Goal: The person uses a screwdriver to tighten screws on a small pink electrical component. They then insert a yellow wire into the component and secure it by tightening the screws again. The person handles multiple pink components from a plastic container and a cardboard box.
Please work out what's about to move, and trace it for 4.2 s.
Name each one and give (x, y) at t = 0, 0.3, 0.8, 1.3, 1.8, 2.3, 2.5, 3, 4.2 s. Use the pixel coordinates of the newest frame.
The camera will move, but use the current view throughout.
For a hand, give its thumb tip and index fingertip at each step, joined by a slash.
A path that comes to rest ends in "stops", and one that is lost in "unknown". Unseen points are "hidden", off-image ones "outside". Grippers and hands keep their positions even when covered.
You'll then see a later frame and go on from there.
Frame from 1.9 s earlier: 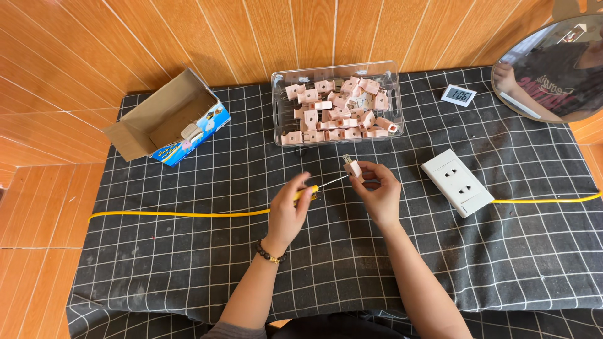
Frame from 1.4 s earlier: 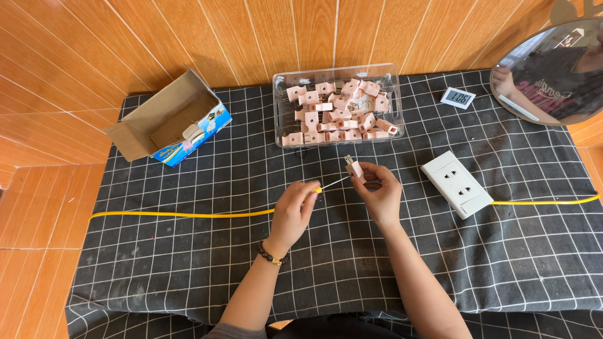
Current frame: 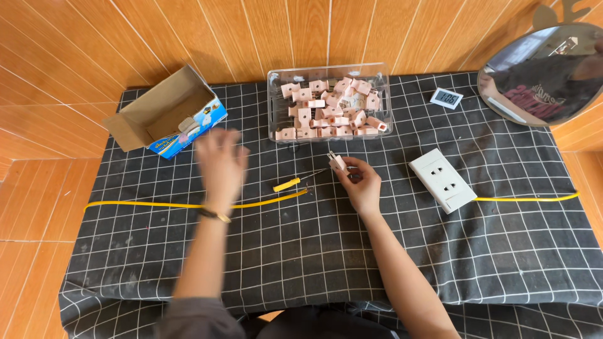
pink plug: (337, 163) (337, 165) (338, 164) (334, 166) (333, 167) (320, 177) (249, 127) (208, 116) (212, 116)
blue cardboard box: (171, 113) (172, 113) (187, 105) (200, 100) stops
left hand: (240, 148)/(238, 136) (191, 142)/(187, 130) (214, 134)/(221, 129) (224, 133)/(227, 131) (244, 138)/(230, 117) (314, 177)/(314, 165) (238, 124)/(238, 122) (203, 111)/(200, 108) (272, 111)/(274, 109)
right hand: (337, 172)/(345, 159) (337, 174)/(344, 161) (336, 172)/(343, 160) (333, 174)/(341, 160) (331, 174)/(338, 159) (319, 189)/(322, 169) (322, 186)/(323, 168) (325, 187)/(325, 173) (205, 300)/(184, 266)

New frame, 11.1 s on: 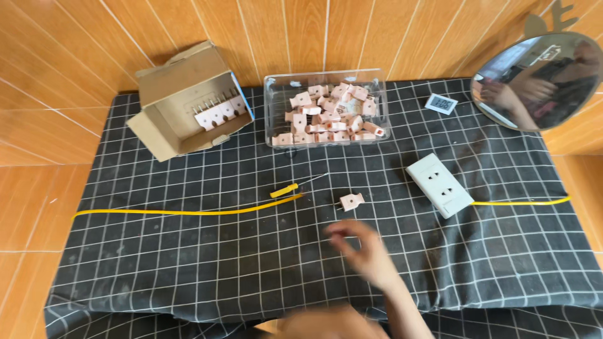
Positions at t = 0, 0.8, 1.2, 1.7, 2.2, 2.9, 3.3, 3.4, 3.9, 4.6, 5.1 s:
yellow-handled screwdriver: (296, 186) (273, 184) (290, 198) (307, 182) (311, 180) (312, 185) (312, 185) (312, 185) (315, 186) (309, 180) (310, 180)
pink plug: (351, 202) (344, 174) (346, 172) (349, 170) (353, 165) (355, 168) (358, 167) (357, 168) (354, 168) (350, 167) (349, 167)
yellow wire: (188, 213) (188, 213) (184, 207) (178, 198) stops
left hand: outside (273, 196)/(278, 181) (295, 208)/(302, 199) (306, 185)/(305, 169) (306, 185)/(310, 179) (310, 191)/(311, 184) (308, 190)/(310, 183) (307, 189)/(310, 183) (311, 191)/(313, 183) (299, 182)/(307, 177) (302, 184)/(308, 176)
right hand: (333, 241)/(327, 232) (346, 175)/(344, 163) (355, 166)/(344, 162) (359, 164)/(347, 159) (364, 165)/(351, 154) (355, 172)/(352, 159) (368, 165)/(352, 155) (368, 166)/(353, 155) (364, 169)/(353, 153) (348, 179)/(353, 155) (346, 178)/(352, 155)

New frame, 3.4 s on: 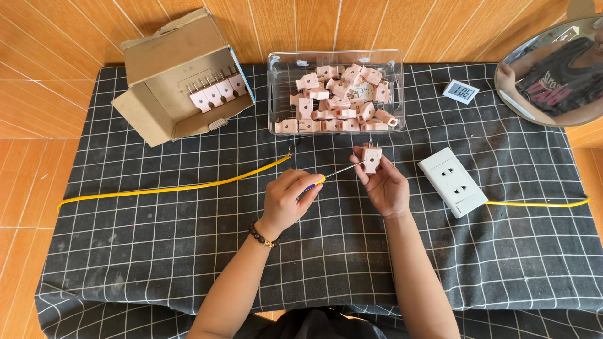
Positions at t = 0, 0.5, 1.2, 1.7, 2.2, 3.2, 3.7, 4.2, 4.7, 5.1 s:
left hand: (318, 183)/(322, 177) (322, 185)/(325, 177) (309, 174)/(317, 168) (312, 176)/(319, 168) (312, 175)/(319, 170) (308, 168)/(314, 174) (325, 185)/(327, 174) (326, 184)/(329, 176) (324, 184)/(325, 176) (318, 183)/(325, 172)
right hand: (383, 158)/(366, 145) (379, 162)/(367, 143) (361, 171)/(368, 145) (359, 170)/(367, 145) (359, 172)/(366, 146) (362, 171)/(369, 145) (388, 161)/(376, 140) (384, 167)/(376, 142) (378, 169)/(375, 145) (371, 170)/(374, 145)

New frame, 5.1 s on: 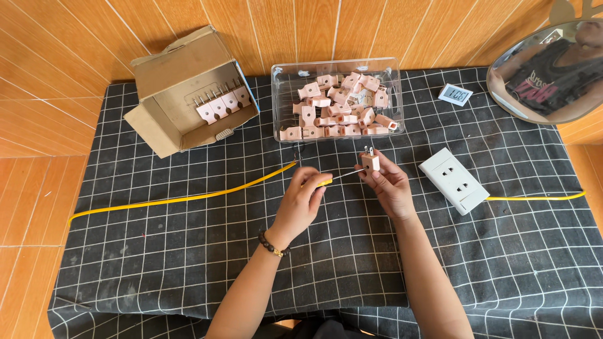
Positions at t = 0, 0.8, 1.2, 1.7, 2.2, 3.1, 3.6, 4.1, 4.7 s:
right hand: (374, 172)/(376, 149) (382, 167)/(373, 149) (384, 169)/(375, 149) (381, 172)/(374, 150) (369, 175)/(374, 152) (365, 175)/(372, 153) (367, 174)/(375, 151) (368, 173)/(376, 150) (389, 161)/(379, 149)

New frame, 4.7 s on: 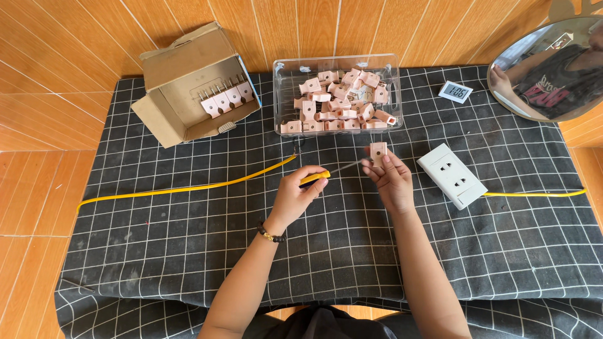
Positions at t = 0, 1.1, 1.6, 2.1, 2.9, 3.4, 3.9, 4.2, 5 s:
pink plug: (378, 153) (377, 158) (374, 159) (368, 162) (369, 161) (374, 162) (372, 164) (367, 165) (364, 162)
right hand: (385, 157)/(377, 145) (388, 157)/(374, 150) (385, 158)/(372, 147) (380, 161)/(374, 150) (378, 161)/(374, 152) (387, 161)/(374, 151) (385, 162)/(371, 152) (381, 163)/(370, 154) (371, 163)/(369, 154)

